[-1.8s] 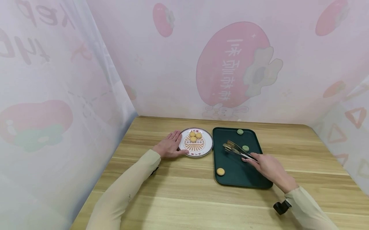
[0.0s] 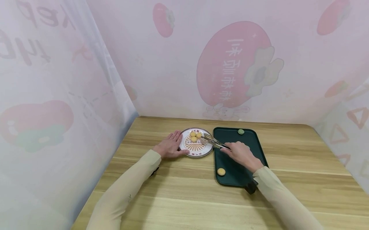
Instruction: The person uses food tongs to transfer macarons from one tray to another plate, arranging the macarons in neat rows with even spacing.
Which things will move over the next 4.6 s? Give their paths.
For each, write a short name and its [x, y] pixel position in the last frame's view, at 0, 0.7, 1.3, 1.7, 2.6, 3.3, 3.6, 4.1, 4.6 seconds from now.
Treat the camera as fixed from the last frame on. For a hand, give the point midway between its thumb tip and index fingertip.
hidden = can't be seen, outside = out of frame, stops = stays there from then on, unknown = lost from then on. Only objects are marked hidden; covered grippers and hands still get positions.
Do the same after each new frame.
metal food tongs: hidden [213, 142] [211, 142] [211, 141] [220, 140] [235, 138] [240, 138] [246, 138] [251, 139]

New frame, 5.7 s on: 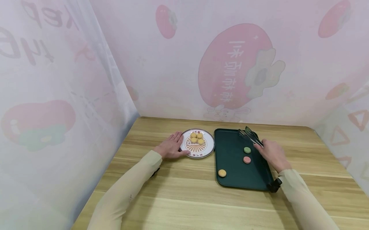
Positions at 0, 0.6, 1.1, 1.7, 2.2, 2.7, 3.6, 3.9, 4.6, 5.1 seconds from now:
metal food tongs: [254, 139] [252, 139] [252, 139] [251, 139] [249, 138] [243, 138] [231, 142] [227, 143] [220, 147] [216, 147]
green macaron: [243, 133] [243, 133] [243, 133] [242, 132] [239, 131] [233, 131] [220, 135] [216, 137] [209, 142] [205, 142]
right hand: [253, 147] [251, 146] [250, 146] [251, 147] [249, 146] [244, 147] [232, 150] [229, 151] [222, 155] [218, 156]

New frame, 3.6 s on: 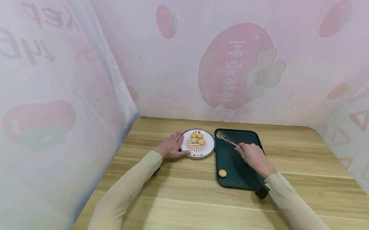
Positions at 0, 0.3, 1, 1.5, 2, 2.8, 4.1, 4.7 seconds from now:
metal food tongs: [231, 142] [227, 144] [220, 147] [216, 148] [211, 147] [205, 149] [210, 144] hidden
green macaron: [220, 135] [216, 137] [209, 142] [206, 142] [200, 143] [194, 144] stops
right hand: [232, 150] [229, 151] [222, 155] [219, 156] [215, 156] [207, 155] [212, 153] unknown

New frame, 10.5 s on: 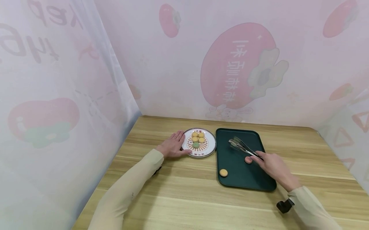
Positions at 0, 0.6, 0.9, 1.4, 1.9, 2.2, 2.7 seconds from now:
metal food tongs: [246, 149] [236, 147] [232, 147] [226, 148] [220, 149] [217, 149] hidden
green macaron: [234, 142] [225, 142] [221, 141] [214, 142] [208, 143] [206, 143] hidden
right hand: [248, 157] [238, 157] [234, 155] [228, 155] [222, 156] [219, 156] unknown

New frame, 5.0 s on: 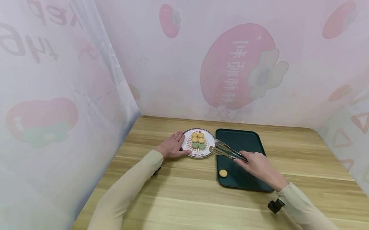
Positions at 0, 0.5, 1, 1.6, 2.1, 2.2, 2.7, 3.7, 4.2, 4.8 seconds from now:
metal food tongs: [230, 152] [236, 157] [239, 165] [241, 172] [241, 175] [241, 175] [241, 175] [240, 171] [236, 162] hidden
yellow macaron: [223, 173] [223, 173] [223, 173] [223, 173] [223, 173] [223, 173] [223, 171] [222, 167] [221, 158] hidden
right hand: [232, 160] [239, 166] [240, 168] [241, 176] [243, 179] [243, 178] [243, 178] [242, 175] [239, 167] unknown

